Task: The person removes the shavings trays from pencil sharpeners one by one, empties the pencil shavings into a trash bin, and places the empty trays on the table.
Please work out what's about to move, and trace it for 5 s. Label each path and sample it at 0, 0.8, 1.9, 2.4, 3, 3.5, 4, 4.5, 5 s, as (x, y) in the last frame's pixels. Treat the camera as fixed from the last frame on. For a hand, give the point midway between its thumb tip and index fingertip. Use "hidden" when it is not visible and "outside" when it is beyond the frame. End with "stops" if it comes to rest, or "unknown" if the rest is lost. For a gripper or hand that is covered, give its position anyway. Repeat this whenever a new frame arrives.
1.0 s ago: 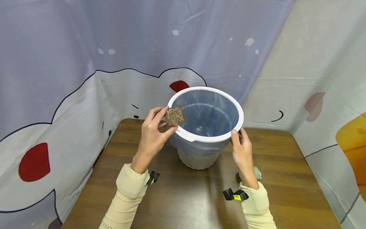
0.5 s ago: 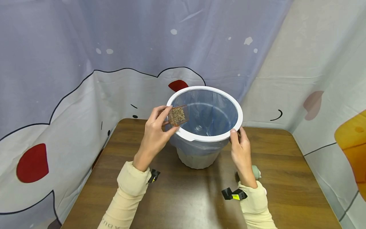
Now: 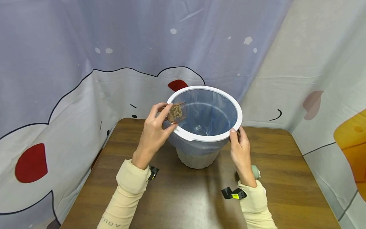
clear pink shavings tray: (177, 113) (180, 110) (182, 110) (184, 110) (186, 109) (191, 110) (192, 111) (187, 110) (180, 109)
left hand: (174, 115) (177, 113) (178, 112) (180, 112) (182, 113) (185, 116) (186, 116) (181, 115) (175, 114)

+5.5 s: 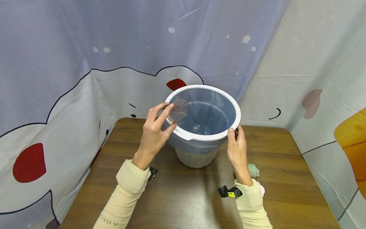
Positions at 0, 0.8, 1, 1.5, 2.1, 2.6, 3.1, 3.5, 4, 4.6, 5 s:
clear pink shavings tray: (178, 111) (178, 113) (177, 113) (175, 116) (172, 120) (170, 126) (169, 131) (169, 136) (169, 139) (167, 142) (168, 147)
left hand: (173, 114) (170, 117) (169, 117) (167, 119) (163, 122) (161, 128) (160, 132) (160, 136) (161, 140) (159, 143) (160, 147)

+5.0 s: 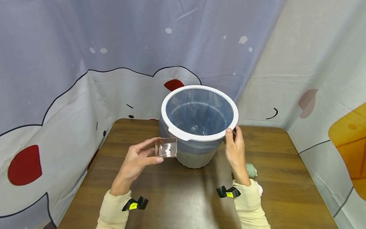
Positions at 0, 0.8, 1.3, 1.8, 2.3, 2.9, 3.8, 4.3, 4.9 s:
clear pink shavings tray: (166, 148) (169, 154) (172, 158) (178, 165) (181, 169) (187, 175) (195, 181) (197, 184) (201, 184)
left hand: (158, 148) (161, 154) (163, 158) (170, 164) (173, 169) (179, 173) (188, 178) (191, 179) (195, 181)

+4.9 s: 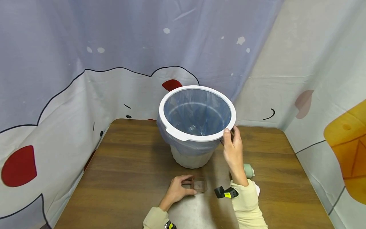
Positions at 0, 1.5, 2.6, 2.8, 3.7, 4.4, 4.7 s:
left hand: (192, 181) (194, 183) (194, 183) (194, 183) (198, 178) (208, 176) (211, 178)
right hand: (225, 126) (225, 126) (224, 141) (226, 149) (238, 163) (235, 165) (235, 165)

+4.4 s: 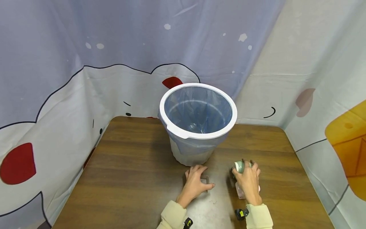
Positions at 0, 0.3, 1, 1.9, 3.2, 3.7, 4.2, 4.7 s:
dark translucent shavings tray: (233, 175) (233, 175) (233, 175) (231, 174) (220, 175) stops
green pencil sharpener: (242, 169) (242, 168) (241, 168) (238, 167) (227, 168) (231, 167) stops
left hand: (209, 175) (211, 177) (218, 173) (222, 172) (221, 173) (219, 173) stops
right hand: (235, 163) (235, 163) (234, 163) (231, 161) (219, 164) (222, 163) stops

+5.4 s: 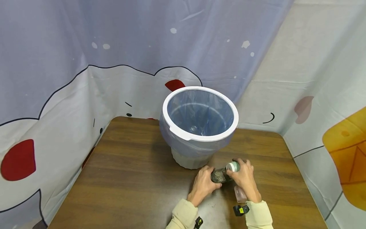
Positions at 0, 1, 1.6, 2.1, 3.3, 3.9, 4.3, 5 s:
dark translucent shavings tray: (220, 176) (216, 174) (214, 173) (211, 173) (205, 175) (200, 175) (198, 175) (193, 174)
green pencil sharpener: (235, 169) (238, 172) (238, 173) (239, 174) (242, 176) stops
left hand: (215, 175) (213, 172) (212, 170) (209, 171) (201, 174) (194, 173) (193, 173) (188, 173)
right hand: (227, 164) (230, 167) (230, 167) (229, 162) (236, 137) (236, 126) (230, 123) (228, 124)

